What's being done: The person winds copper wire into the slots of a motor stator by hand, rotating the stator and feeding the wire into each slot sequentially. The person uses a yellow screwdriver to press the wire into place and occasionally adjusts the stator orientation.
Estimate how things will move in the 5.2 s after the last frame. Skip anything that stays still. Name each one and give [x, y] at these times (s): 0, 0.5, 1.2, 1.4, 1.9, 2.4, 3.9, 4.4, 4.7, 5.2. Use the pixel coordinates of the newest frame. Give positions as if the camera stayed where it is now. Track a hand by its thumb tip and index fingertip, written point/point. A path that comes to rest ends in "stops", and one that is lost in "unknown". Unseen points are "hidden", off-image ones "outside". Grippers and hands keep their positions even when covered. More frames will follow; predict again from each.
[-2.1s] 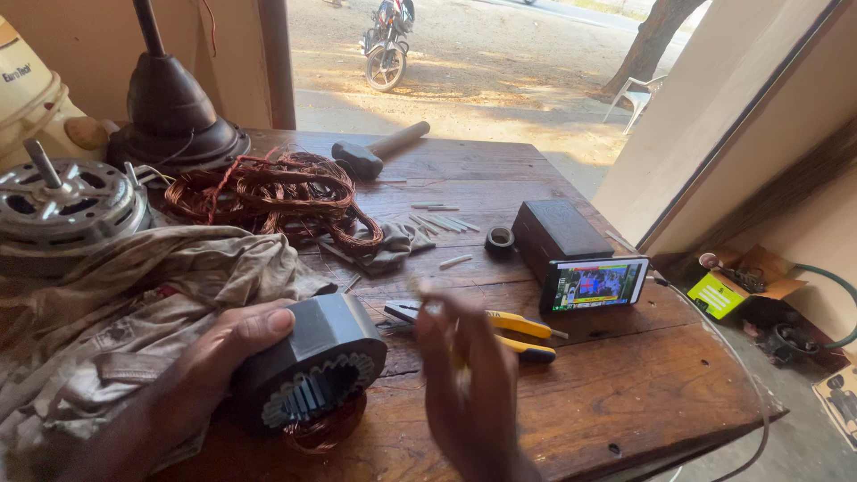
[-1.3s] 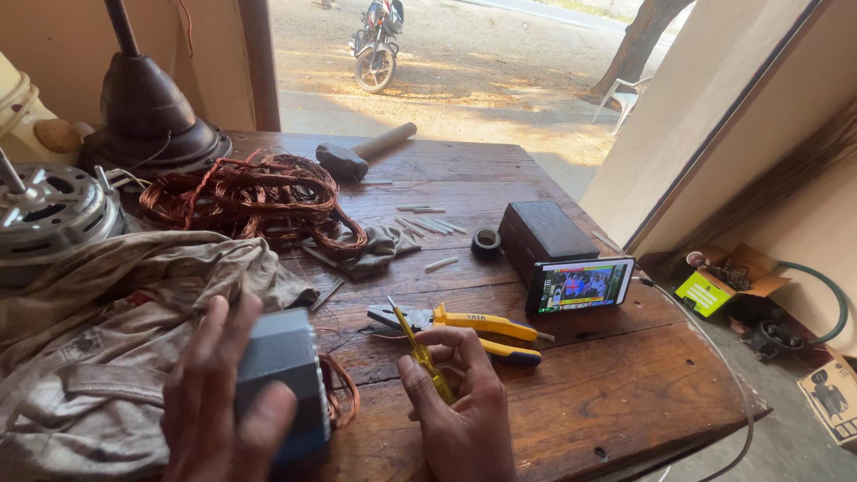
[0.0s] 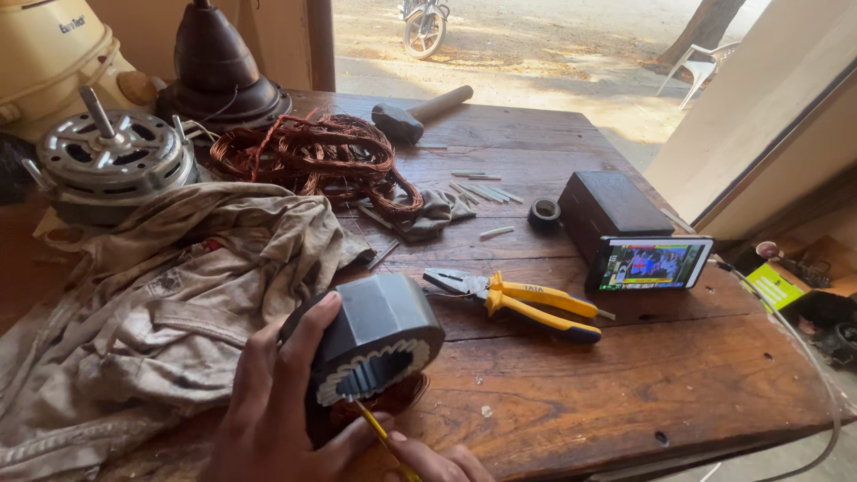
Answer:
grey motor stator: [372, 340] [372, 337] [376, 336] [376, 336] [360, 337] [352, 313] [357, 305] stops
yellow screwdriver: [386, 440] [398, 444] [399, 448] [366, 415] [482, 440] [468, 343] [480, 338] stops
copper wire coil of the stator: [398, 398] [406, 392] [410, 391] [409, 391] [380, 402] [388, 358] [380, 371] [384, 370] [378, 373] [374, 372]
left hand: [388, 420]/[327, 300] [394, 407]/[338, 296] [384, 414]/[338, 296] [380, 408]/[335, 298] [356, 408]/[320, 288] [319, 305]/[305, 264] [377, 354]/[365, 246] [367, 358]/[362, 257] [366, 352]/[358, 250] [361, 345]/[355, 241]
right hand: [390, 465]/[399, 434] [405, 446]/[403, 419] [393, 446]/[392, 417] [379, 439]/[371, 408] [477, 436]/[490, 400] [461, 354]/[464, 324] [405, 354]/[426, 260] [412, 356]/[389, 267] [411, 362]/[437, 306] [413, 353]/[420, 334]

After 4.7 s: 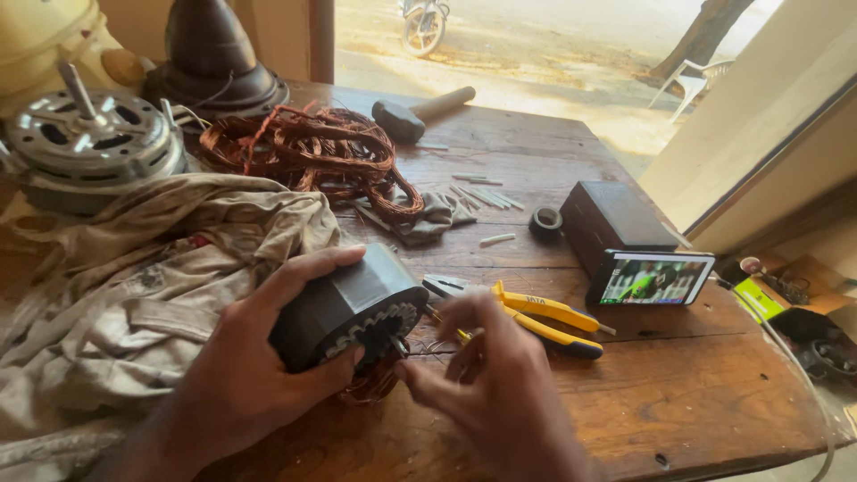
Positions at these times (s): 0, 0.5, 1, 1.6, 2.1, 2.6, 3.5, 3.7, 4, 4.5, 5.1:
beige cloth rag: [141, 288] [141, 288] [141, 288] [141, 288] [141, 288] [158, 297] [163, 295] [162, 294] [166, 290] [162, 283] [163, 256]
white insulation strip: [399, 347] hidden hidden [504, 272] [522, 262] stops
left hand: [358, 360]/[354, 253] [353, 352]/[352, 243] [351, 352]/[349, 243] [367, 354]/[348, 245] [146, 330]/[133, 335] [79, 377]/[42, 326] [117, 371]/[112, 310] [137, 379]/[115, 311] [128, 348]/[114, 302] [91, 320]/[78, 290] [318, 266]/[330, 255]
right hand: [404, 371]/[433, 313] [406, 361]/[414, 341] [410, 360]/[408, 338] [508, 294]/[527, 310] [373, 438]/[358, 382] [124, 346]/[120, 345] [110, 325]/[116, 354] [142, 335]/[137, 335] [134, 373]/[145, 383] [198, 454]/[191, 436] [395, 348]/[410, 357]

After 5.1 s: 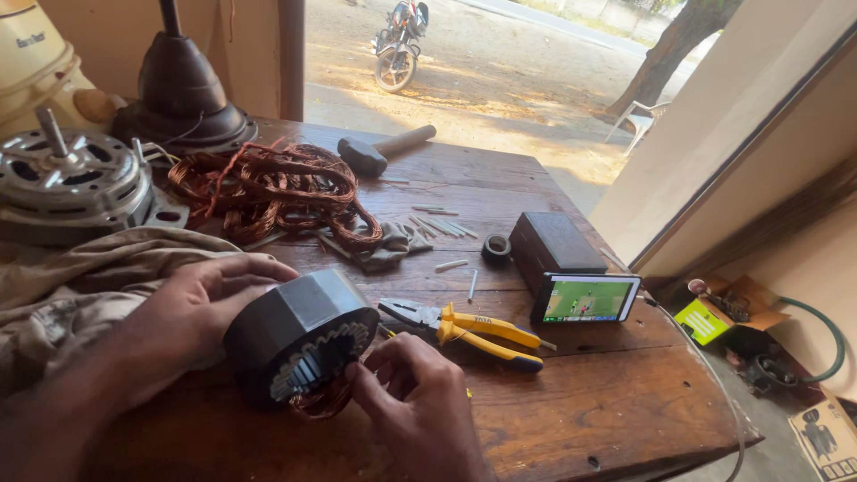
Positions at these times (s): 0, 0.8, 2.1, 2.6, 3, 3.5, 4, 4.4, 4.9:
grey motor stator: [303, 337] [292, 337] [291, 336] [287, 336] [283, 335] [285, 335] [286, 334] [287, 334] [295, 334]
left hand: [283, 292]/[295, 282] [268, 338]/[283, 323] [283, 334]/[308, 306] [292, 334]/[316, 303] [289, 315]/[307, 285] [290, 330]/[315, 295] [295, 318]/[315, 297] [291, 313]/[308, 298] [295, 327]/[324, 291]
right hand: [356, 370]/[371, 378] [351, 384]/[363, 384] [338, 382]/[363, 381] [337, 383]/[362, 381] [336, 382]/[359, 379] [335, 382]/[360, 377] [335, 383]/[362, 380] [334, 382]/[365, 382] [345, 379]/[367, 375]

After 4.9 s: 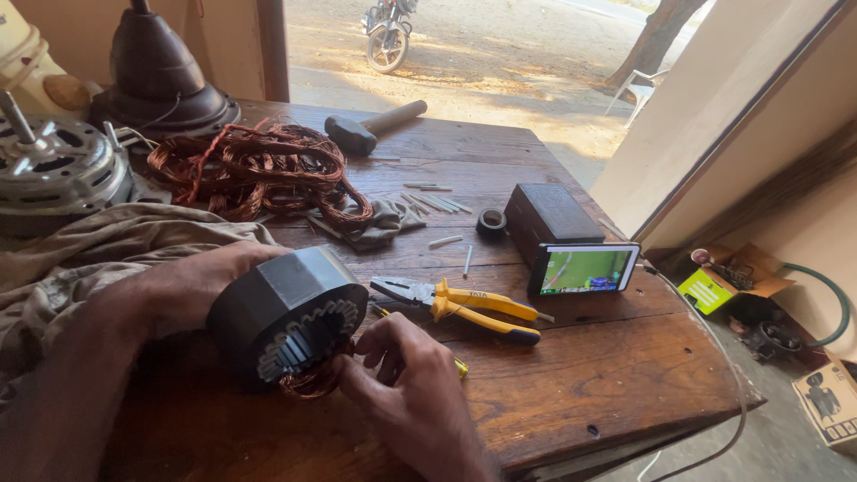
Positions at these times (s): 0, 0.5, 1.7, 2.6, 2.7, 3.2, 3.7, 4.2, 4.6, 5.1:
left hand: [289, 311]/[318, 274] [286, 318]/[325, 269] [290, 313]/[317, 287] [282, 307]/[301, 300] [283, 305]/[301, 286] [279, 313]/[306, 296] [283, 300]/[304, 284] [275, 301]/[298, 280] [266, 308]/[300, 287] [220, 221]/[254, 290]
right hand: [341, 360]/[364, 355] [341, 351]/[359, 338] [322, 332]/[336, 332] [336, 343]/[346, 369] [343, 348]/[358, 377] [325, 342]/[328, 328] [336, 340]/[353, 360] [335, 333]/[352, 353] [331, 361]/[328, 349] [302, 401]/[300, 364]

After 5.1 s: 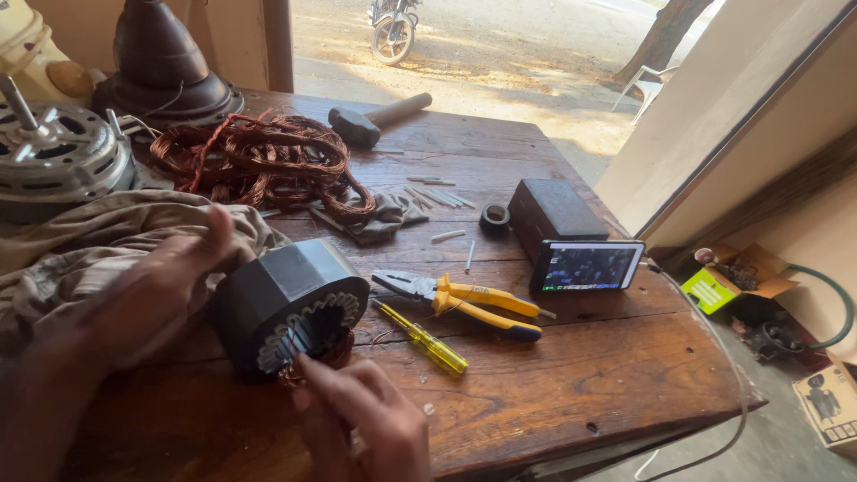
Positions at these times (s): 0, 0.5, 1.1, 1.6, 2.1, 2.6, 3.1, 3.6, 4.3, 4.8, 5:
grey motor stator: [291, 307] [295, 307] [309, 304] [306, 305] [307, 305] [306, 307] [302, 307] stops
left hand: [222, 212]/[255, 281] [240, 208]/[268, 252] [292, 284]/[327, 260] [292, 294]/[330, 264] [299, 290]/[337, 261] [301, 296]/[338, 273] [299, 295]/[330, 279] [287, 300]/[328, 268] [287, 304]/[326, 274] [292, 301]/[323, 282] [290, 300]/[323, 281]
right hand: [302, 393]/[300, 356] [379, 347]/[376, 321] [351, 343]/[364, 340] [351, 345]/[357, 344] [357, 346]/[365, 336] [360, 349]/[367, 323] [356, 349]/[361, 323] [351, 334]/[362, 315] [342, 316]/[352, 311] [344, 329]/[352, 314] [347, 336]/[353, 314]

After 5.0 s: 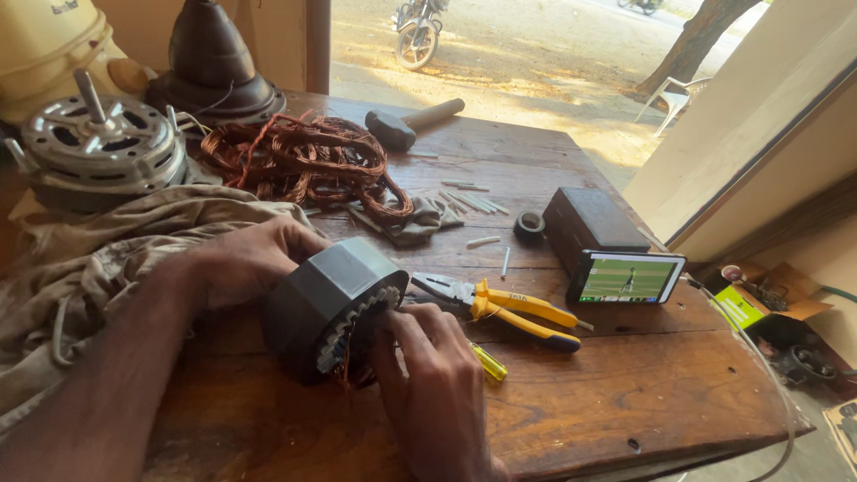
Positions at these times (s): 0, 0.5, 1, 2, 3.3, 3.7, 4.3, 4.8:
left hand: [324, 298]/[355, 281] [330, 286]/[359, 284] [326, 299]/[350, 287] [319, 304]/[355, 277] [309, 297]/[337, 291] [311, 289]/[339, 281] [324, 269]/[348, 266] [313, 299]/[337, 295]
right hand: [381, 337]/[387, 315] [377, 337]/[374, 311] [368, 337]/[369, 312] [363, 329]/[367, 309] [375, 321]/[351, 327] [385, 337]/[371, 337] [383, 343]/[386, 300] [373, 318]/[372, 333]

